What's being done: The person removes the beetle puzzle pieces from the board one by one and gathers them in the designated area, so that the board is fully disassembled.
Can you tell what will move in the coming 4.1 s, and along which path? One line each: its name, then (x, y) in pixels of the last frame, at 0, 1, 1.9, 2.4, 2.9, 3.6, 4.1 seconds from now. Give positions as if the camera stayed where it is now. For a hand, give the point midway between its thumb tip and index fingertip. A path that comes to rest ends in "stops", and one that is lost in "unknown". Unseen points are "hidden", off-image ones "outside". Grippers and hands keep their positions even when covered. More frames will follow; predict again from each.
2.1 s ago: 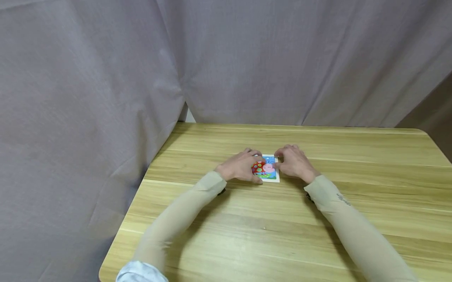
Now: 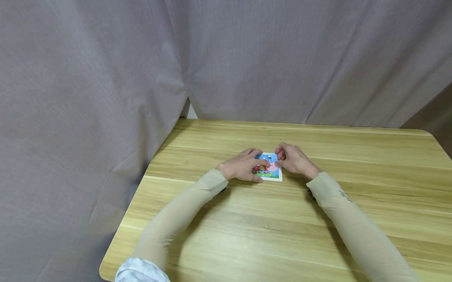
blue sky corner puzzle piece: (273, 157) (273, 157) (291, 156) (307, 155) (318, 158) (322, 159) (323, 159)
left hand: (274, 173) (271, 169) (267, 167) stops
right hand: (282, 159) (283, 159) (300, 156) (315, 156) (325, 158) (330, 160) (331, 160)

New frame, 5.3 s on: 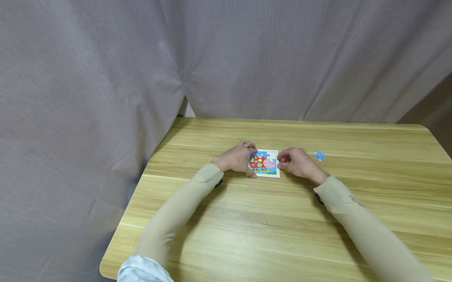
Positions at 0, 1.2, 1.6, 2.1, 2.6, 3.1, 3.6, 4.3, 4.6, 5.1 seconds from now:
pink beetle face puzzle piece: (270, 163) (271, 163) (271, 162) (270, 161) (271, 162) (270, 162) (270, 161) (271, 161) (275, 160) (289, 161)
right hand: (284, 163) (281, 163) (281, 163) (280, 162) (280, 161) (279, 161) (279, 161) (281, 161) (285, 160) (298, 162)

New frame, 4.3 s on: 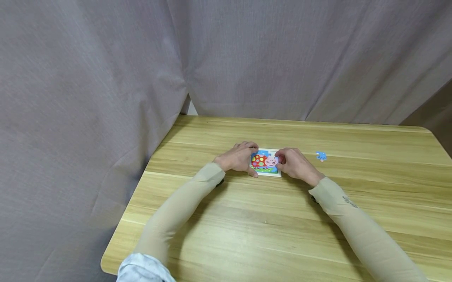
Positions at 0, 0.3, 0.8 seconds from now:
pink beetle face puzzle piece: (273, 161) (277, 160) (290, 161)
right hand: (283, 161) (287, 160) (300, 162)

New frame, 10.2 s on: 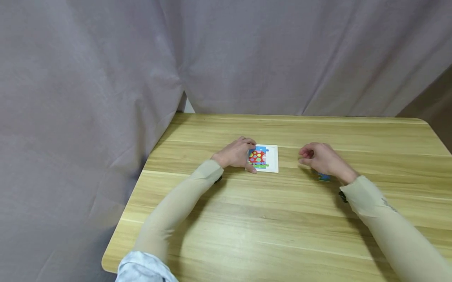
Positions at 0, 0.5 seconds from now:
right hand: (305, 159) (283, 154)

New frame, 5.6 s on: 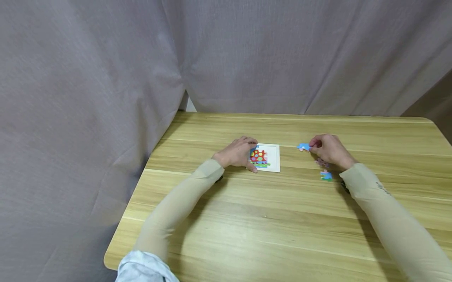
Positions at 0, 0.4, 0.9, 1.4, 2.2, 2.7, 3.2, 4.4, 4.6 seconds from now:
red spotted shell puzzle piece: (263, 156) (263, 156) (263, 156) (263, 156) (262, 156) (263, 156) (263, 156) (274, 156) (280, 156)
right hand: (316, 149) (316, 149) (307, 147) (281, 155) (272, 156) (273, 157) (272, 157) (283, 157) (289, 157)

